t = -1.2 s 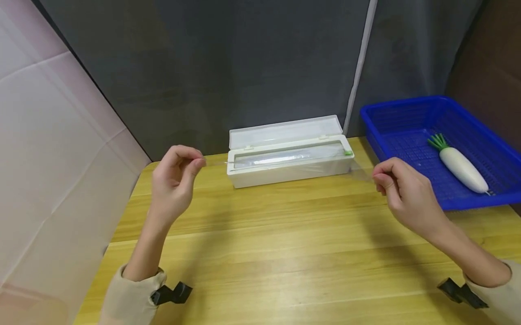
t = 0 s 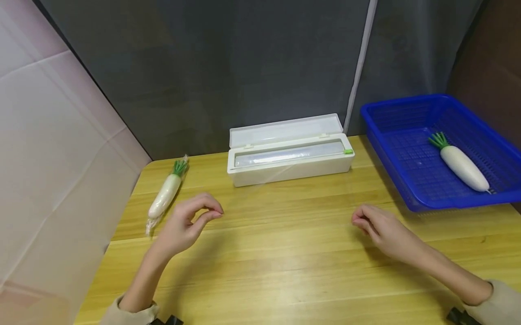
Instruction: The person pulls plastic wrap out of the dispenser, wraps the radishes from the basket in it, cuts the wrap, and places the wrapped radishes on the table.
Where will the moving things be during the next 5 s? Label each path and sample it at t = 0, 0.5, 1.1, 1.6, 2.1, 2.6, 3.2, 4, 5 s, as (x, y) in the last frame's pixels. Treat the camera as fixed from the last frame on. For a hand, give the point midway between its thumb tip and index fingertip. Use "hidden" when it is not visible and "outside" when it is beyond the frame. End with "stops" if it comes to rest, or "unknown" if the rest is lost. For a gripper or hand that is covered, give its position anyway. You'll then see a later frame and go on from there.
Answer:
sheet of clear plastic wrap: (290, 190) (296, 196) (296, 200) (296, 201) (297, 201) (297, 201) (297, 201) (299, 206) (299, 206)
left hand: (212, 214) (227, 236) (233, 246) (235, 249) (237, 245) (239, 241) (240, 235) (240, 233) (240, 230)
right hand: (341, 222) (347, 225) (343, 230) (339, 227) (340, 225) (340, 225) (343, 223) (361, 180) (416, 133)

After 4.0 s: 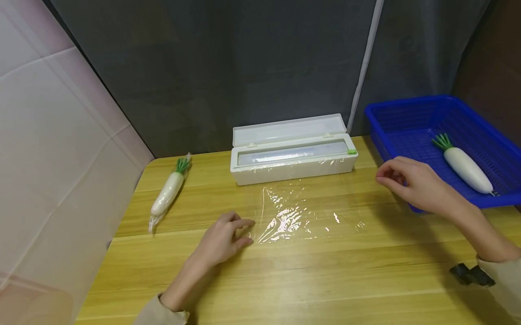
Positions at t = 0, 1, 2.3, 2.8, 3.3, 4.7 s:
white radish with green top: (466, 168) (466, 168) (466, 168) (461, 165) (457, 162) hidden
right hand: (365, 180) (421, 134) (447, 150) unknown

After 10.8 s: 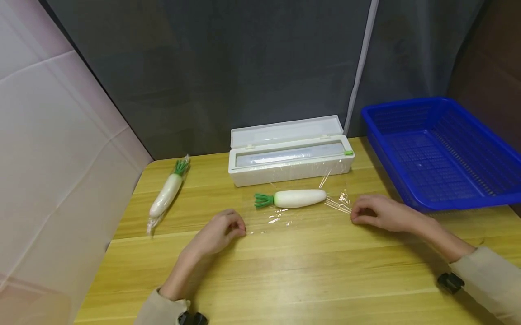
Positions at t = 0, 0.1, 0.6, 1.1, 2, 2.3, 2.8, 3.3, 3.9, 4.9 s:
sheet of clear plastic wrap: (298, 209) (298, 209) (298, 198) (298, 194) (296, 186) stops
left hand: (234, 231) (235, 230) (234, 226) (230, 220) (227, 202) (227, 197) (226, 187) (226, 184) (228, 185) (232, 195)
right hand: (341, 220) (342, 218) (345, 203) (345, 197) (340, 178) (338, 175) (338, 171) (335, 172) (334, 178) (331, 186)

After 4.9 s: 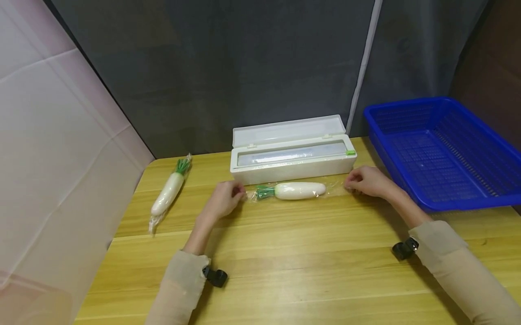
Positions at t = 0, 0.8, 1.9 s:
right hand: (333, 186) (341, 171) unknown

